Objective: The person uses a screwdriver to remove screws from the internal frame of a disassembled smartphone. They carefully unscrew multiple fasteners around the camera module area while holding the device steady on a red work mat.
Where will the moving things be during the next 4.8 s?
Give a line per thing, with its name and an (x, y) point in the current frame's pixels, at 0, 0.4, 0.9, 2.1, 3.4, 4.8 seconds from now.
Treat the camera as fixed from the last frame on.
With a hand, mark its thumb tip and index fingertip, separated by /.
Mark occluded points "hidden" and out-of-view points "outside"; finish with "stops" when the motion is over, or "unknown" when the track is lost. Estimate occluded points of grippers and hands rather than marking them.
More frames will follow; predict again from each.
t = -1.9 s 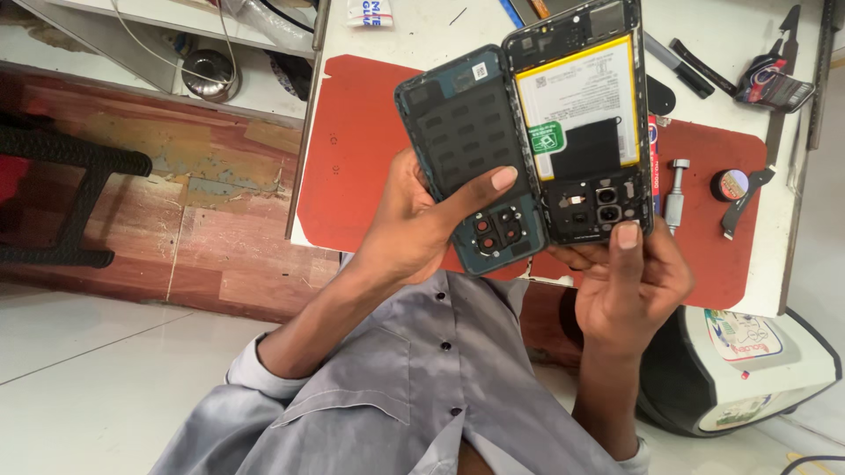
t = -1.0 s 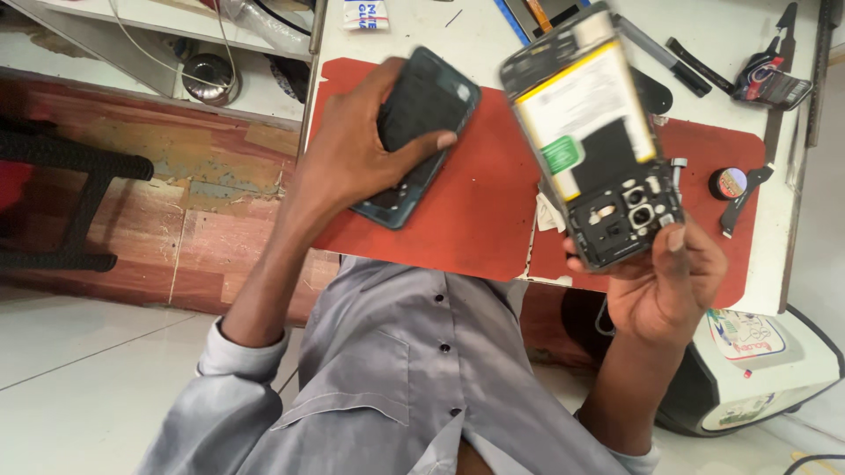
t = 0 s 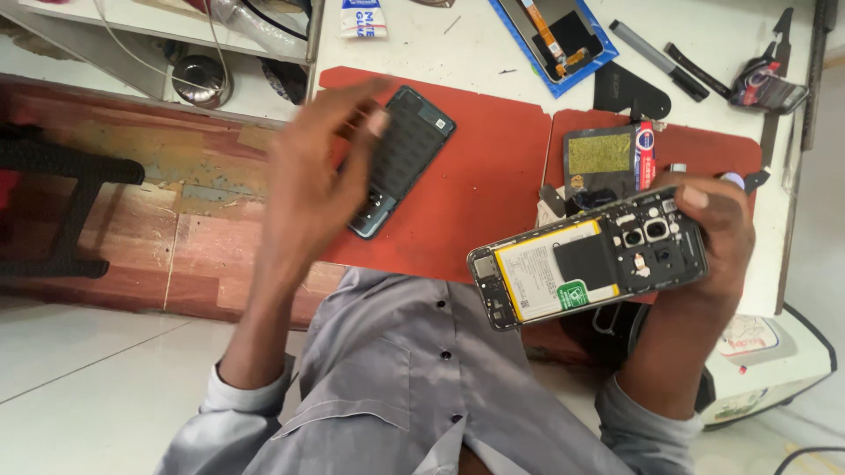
dark teal phone back cover: (400, 161) (400, 161) (400, 161) (392, 176) (437, 203) (468, 181)
opened smartphone body with exposed battery: (588, 259) (576, 229) (545, 178) (492, 199) (490, 190) (490, 190)
left hand: (379, 117)/(381, 82) (498, 241)/(548, 230) (440, 203)/(413, 161) (388, 99)/(393, 89) (454, 130)/(452, 122) (411, 106)/(453, 80)
right hand: (693, 211)/(662, 215) (716, 165)/(626, 158) (541, 206)/(557, 149) (506, 184)/(520, 159) (474, 223)/(480, 190) (510, 220)/(518, 169)

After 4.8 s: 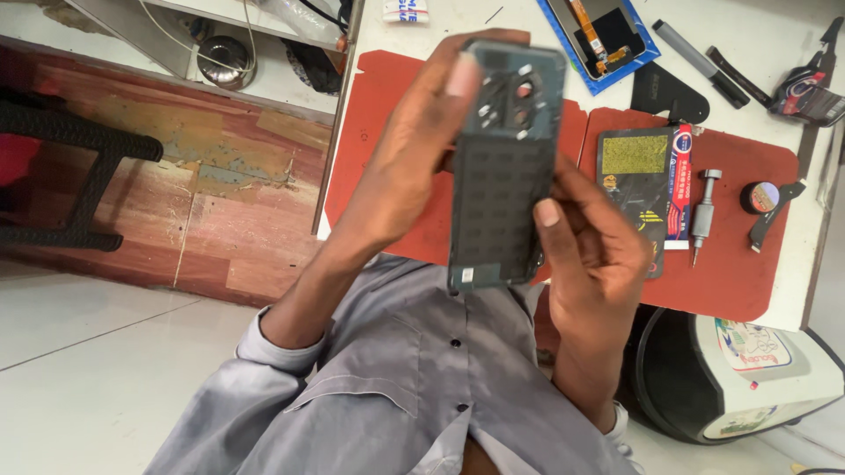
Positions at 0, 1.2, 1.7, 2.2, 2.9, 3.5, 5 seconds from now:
dark teal phone back cover: (504, 166) (527, 151) (441, 129) (407, 138) stops
silver precision screwdriver: (702, 215) (702, 215) (702, 215) (704, 202) (732, 238) hidden outside
black and yellow screen protector pack: (632, 201) (632, 201) (632, 201) (632, 201) (637, 196) outside hidden
left hand: (460, 81)/(500, 60) (478, 184)/(477, 91) (416, 147)/(411, 76) (398, 152)/(383, 81) (513, 275)/(558, 255) (519, 260)/(540, 248) (519, 264)/(538, 171)
right hand: (544, 209)/(556, 158) (575, 217)/(581, 166) (750, 160)/(774, 140) (705, 210)/(720, 198) (617, 235)/(712, 246) (830, 309)/outside (795, 231)/(817, 231)

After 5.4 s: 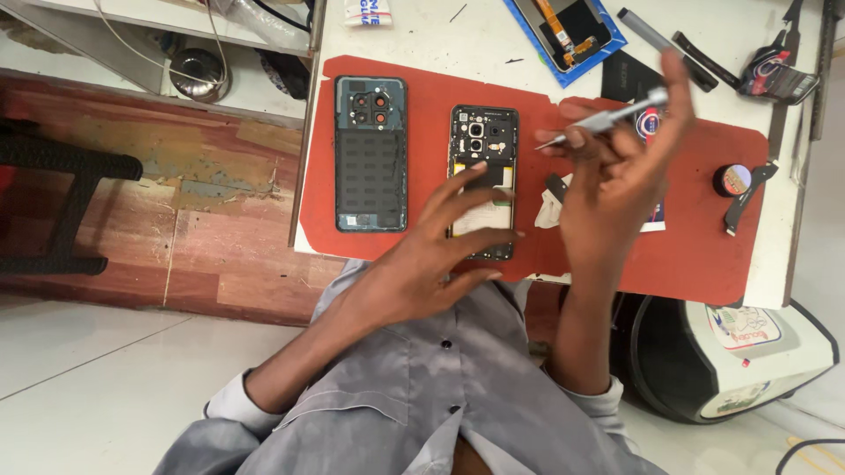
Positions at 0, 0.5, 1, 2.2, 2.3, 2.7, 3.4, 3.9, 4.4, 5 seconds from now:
dark teal phone back cover: (371, 154) (371, 154) (371, 154) (371, 154) (371, 154) (371, 154) (371, 154) (367, 170) (385, 166) (375, 178)
silver precision screwdriver: (603, 121) (563, 126) (550, 127) (530, 142) (524, 149) (535, 148) (533, 142) (540, 149) (550, 144) (546, 145)
left hand: (494, 278)/(512, 244) (491, 259)/(493, 248) (472, 219)/(460, 215) (437, 181)/(417, 139) (440, 185)/(420, 143) (443, 194)/(421, 146) (441, 195)/(428, 154) (439, 194)/(441, 149) (425, 187)/(426, 112) (379, 135)/(376, 131)
right hand: (577, 114)/(668, 73) (544, 124)/(621, 80) (544, 130)/(584, 84) (518, 146)/(533, 108) (544, 148)/(537, 105) (589, 153)/(564, 86) (555, 151)/(561, 83) (577, 150)/(569, 93) (567, 143)/(587, 94) (568, 150)/(577, 98)

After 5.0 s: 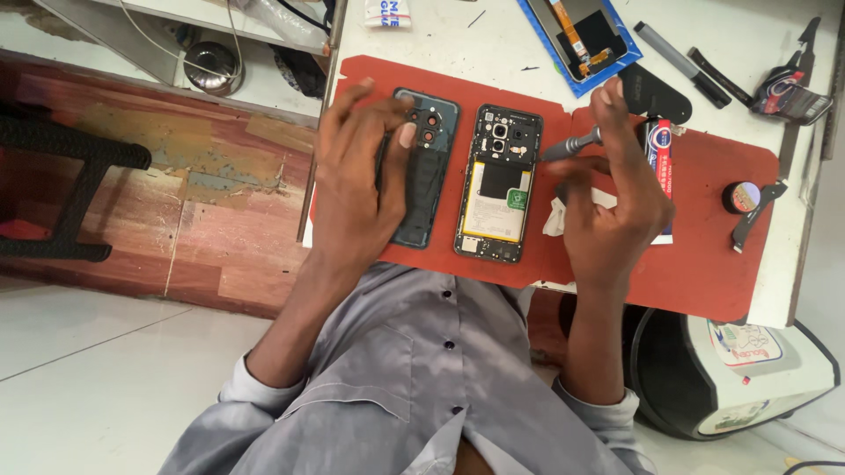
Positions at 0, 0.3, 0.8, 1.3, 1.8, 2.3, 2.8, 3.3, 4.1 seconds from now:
left hand: (408, 131)/(404, 127) (475, 186)/(463, 177) (503, 201)/(503, 174) (504, 210)/(500, 191) (503, 210)/(495, 198) (499, 206)/(498, 194) (501, 228)/(498, 222) (502, 308)/(522, 295) (518, 278)/(512, 265)
right hand: (589, 153)/(604, 102) (582, 151)/(605, 95) (568, 139)/(612, 92) (550, 140)/(588, 95) (556, 144)/(583, 107) (564, 143)/(599, 102) (570, 153)/(586, 90) (600, 165)/(596, 95) (563, 140)/(598, 95)

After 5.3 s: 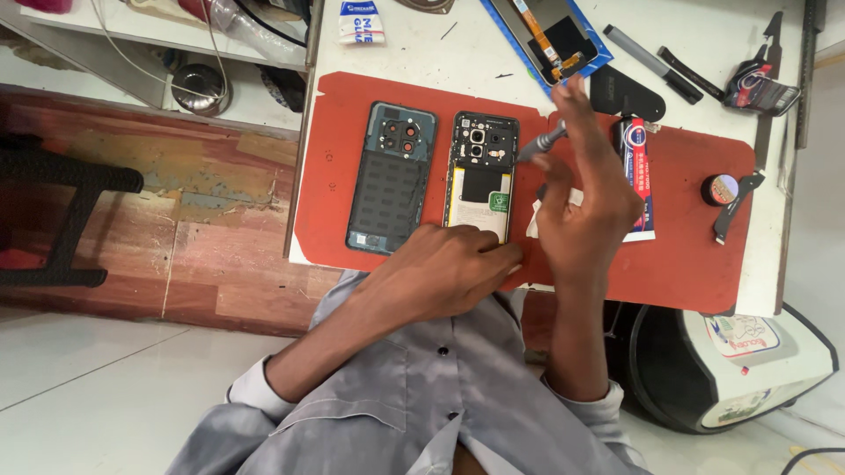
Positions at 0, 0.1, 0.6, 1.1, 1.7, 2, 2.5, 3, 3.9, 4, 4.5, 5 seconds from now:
silver precision screwdriver: (543, 142) (539, 147) (570, 139) (573, 134) (578, 136) (583, 135) (549, 134) (524, 133) (521, 134) (518, 133) (517, 136) (522, 142)
left hand: (511, 273)/(498, 262) (508, 274)/(496, 264) (515, 200)/(504, 178) (516, 205)/(509, 189) (515, 205)/(509, 189) (513, 205)/(509, 198) (503, 198)/(493, 193) (497, 201)/(489, 195) (497, 203)/(489, 200) stops
right hand: (568, 156)/(566, 96) (579, 162)/(572, 98) (574, 134)/(615, 96) (582, 139)/(617, 88) (584, 134)/(620, 93) (586, 133)/(634, 92) (549, 134)/(585, 91) (501, 141)/(532, 99) (522, 138)/(529, 95) (516, 132)/(531, 92) (528, 140)/(519, 95) (566, 157)/(537, 94)

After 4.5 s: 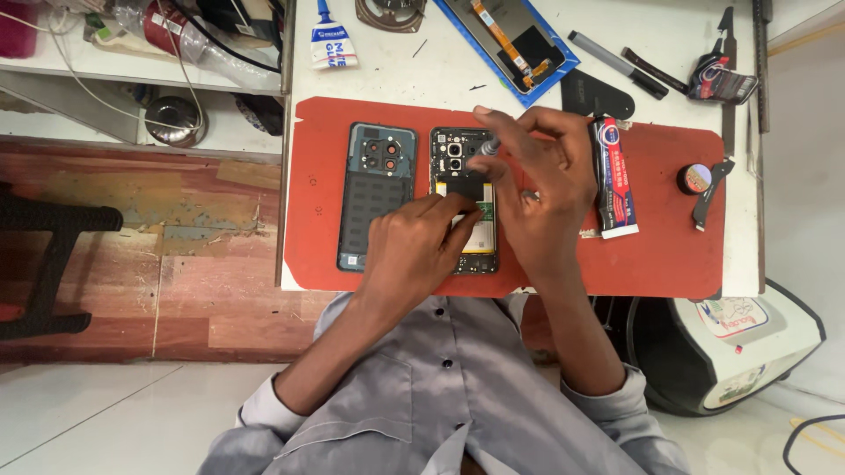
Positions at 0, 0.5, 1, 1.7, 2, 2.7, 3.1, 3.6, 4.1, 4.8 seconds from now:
silver precision screwdriver: (487, 149) (493, 154) (494, 155) (492, 156) (504, 151) (473, 141) (465, 145) (455, 150) (456, 148) (463, 141)
left hand: (475, 216)/(467, 212) (480, 215)/(469, 211) (490, 231)/(479, 224) (454, 205)/(449, 199) (459, 196)/(446, 177) (394, 193)/(379, 191) (395, 196)/(378, 194) (386, 193)/(374, 193) (381, 201)/(375, 186) (336, 175)/(323, 176)
right hand: (499, 151)/(484, 111) (536, 164)/(501, 109) (521, 156)/(509, 104) (526, 164)/(504, 109) (508, 154)/(530, 101) (470, 149)/(492, 94) (429, 157)/(436, 121) (474, 144)/(463, 103) (486, 144)/(468, 98) (473, 144)/(469, 92)

